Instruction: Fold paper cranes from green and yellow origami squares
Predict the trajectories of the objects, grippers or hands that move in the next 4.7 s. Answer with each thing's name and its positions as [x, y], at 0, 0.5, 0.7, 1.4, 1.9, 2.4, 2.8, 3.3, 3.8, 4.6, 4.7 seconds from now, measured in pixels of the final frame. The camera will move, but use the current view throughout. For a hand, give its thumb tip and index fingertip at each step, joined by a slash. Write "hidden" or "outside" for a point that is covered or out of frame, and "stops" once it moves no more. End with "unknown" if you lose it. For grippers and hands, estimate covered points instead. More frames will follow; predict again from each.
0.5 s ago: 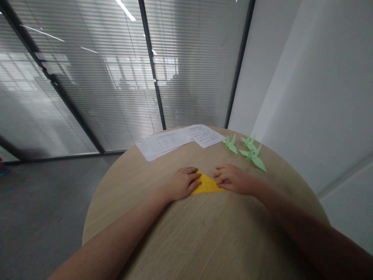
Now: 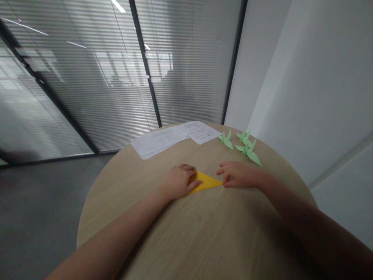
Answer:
yellow origami paper: [202, 182] [201, 181] [201, 182] [200, 183] [198, 183] [198, 181] [196, 179] [195, 179] [195, 177] [204, 187] [205, 188]
left hand: [202, 182]/[199, 179] [200, 185]/[198, 175] [200, 185]/[199, 174] [199, 184]/[199, 174] [197, 182]/[193, 171] [196, 180]/[191, 170] [193, 175]/[187, 172] [188, 172]/[186, 174] [191, 172]/[188, 171] [199, 176]/[197, 182] [200, 176]/[198, 183]
right hand: [224, 185]/[226, 187] [220, 176]/[220, 178] [214, 179]/[209, 178] [214, 183]/[207, 181] unknown

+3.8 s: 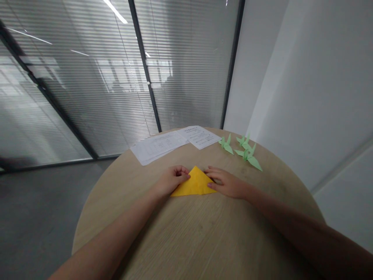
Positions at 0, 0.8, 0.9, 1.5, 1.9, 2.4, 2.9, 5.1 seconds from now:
yellow origami paper: [196, 183] [205, 193] [206, 194] [212, 188] [217, 179] [218, 176] [217, 181] [214, 176]
left hand: [192, 177]/[189, 176] [200, 182]/[198, 188] [200, 182]/[198, 189] [200, 185]/[194, 193] [192, 183]/[189, 189] [191, 174]/[191, 177] [197, 186]/[191, 191] [197, 178]/[198, 182]
right hand: [206, 185]/[203, 183] [203, 179]/[204, 180] [202, 179]/[204, 180] [209, 173]/[210, 175] [217, 163]/[218, 166] [218, 161]/[219, 163] [215, 165]/[215, 168] unknown

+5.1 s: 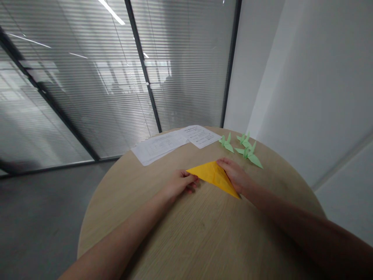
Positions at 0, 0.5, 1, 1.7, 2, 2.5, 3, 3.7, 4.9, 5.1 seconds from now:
yellow origami paper: [214, 175] [211, 175] [210, 176] [212, 175] [213, 175] [215, 178] [209, 174] [195, 182] [192, 178] [192, 176]
left hand: [198, 177]/[199, 181] [199, 175]/[200, 176] [200, 181]/[199, 183] [190, 169]/[191, 173] [188, 168]/[192, 173] [196, 173]/[192, 182] [193, 173]/[189, 180] [196, 175]/[196, 179] [189, 165]/[190, 170] [187, 165]/[185, 165]

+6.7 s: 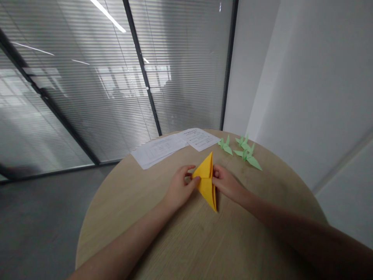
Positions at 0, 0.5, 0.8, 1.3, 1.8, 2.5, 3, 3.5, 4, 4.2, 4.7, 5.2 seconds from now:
yellow origami paper: [206, 180] [206, 177] [204, 177] [201, 184] [203, 181] [200, 178] [201, 176] [200, 181] [203, 184] [205, 184] [208, 171] [205, 176]
left hand: [199, 179]/[197, 169] [206, 186]/[201, 165] [207, 185]/[200, 163] [191, 181]/[199, 167] [193, 175]/[201, 172] [189, 171]/[190, 169] [187, 176]/[193, 180] [187, 173]/[192, 166] [187, 178]/[200, 176] [190, 182]/[202, 172] [196, 174]/[199, 175] [195, 183]/[205, 188]
right hand: [205, 180]/[203, 173] [209, 179]/[210, 178] [208, 178]/[210, 178] [206, 178]/[205, 173] [208, 178]/[204, 166] [205, 179]/[201, 163] [210, 176]/[203, 164] [213, 183]/[203, 165] [209, 170]/[207, 169] [207, 176]/[207, 165] [213, 167]/[214, 150] [212, 179]/[209, 158]

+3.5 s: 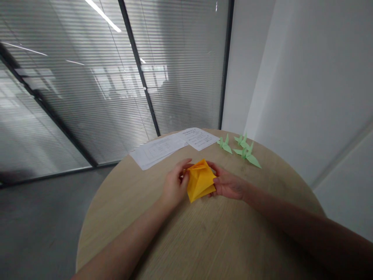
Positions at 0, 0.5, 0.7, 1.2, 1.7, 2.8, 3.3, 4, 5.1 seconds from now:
yellow origami paper: [200, 180] [203, 183] [206, 183] [208, 169] [205, 174] [208, 191] [207, 190] [210, 176] [203, 184]
left hand: [187, 172]/[192, 165] [187, 178]/[200, 175] [191, 182]/[202, 171] [196, 173]/[199, 174] [196, 182]/[206, 187] [208, 199]/[204, 208] [212, 200]/[215, 198] [197, 171]/[194, 185] [195, 178]/[191, 169]
right hand: [213, 182]/[203, 164] [209, 168]/[207, 168] [207, 175]/[207, 164] [213, 166]/[213, 149] [212, 177]/[209, 157] [214, 179]/[206, 172] [214, 178]/[206, 171] [213, 164]/[210, 164] [206, 183]/[203, 168]

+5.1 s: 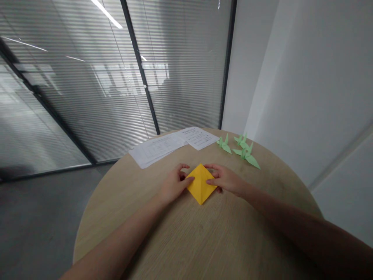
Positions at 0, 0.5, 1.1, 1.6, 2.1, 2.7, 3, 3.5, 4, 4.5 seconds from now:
left hand: [193, 177]/[190, 168] [191, 182]/[191, 167] [192, 187]/[202, 183] [200, 190]/[202, 188] [201, 193]/[203, 182] [197, 187]/[195, 185] [197, 187]/[201, 187] [196, 185]/[200, 187] [194, 187]/[200, 188] [193, 186]/[200, 187]
right hand: [204, 182]/[201, 168] [210, 175]/[205, 167] [211, 176]/[210, 177] [212, 179]/[211, 175] [209, 181]/[206, 178] [204, 186]/[200, 186] [207, 183]/[201, 184] [208, 191]/[203, 188] [208, 191]/[202, 183] [205, 192]/[200, 177]

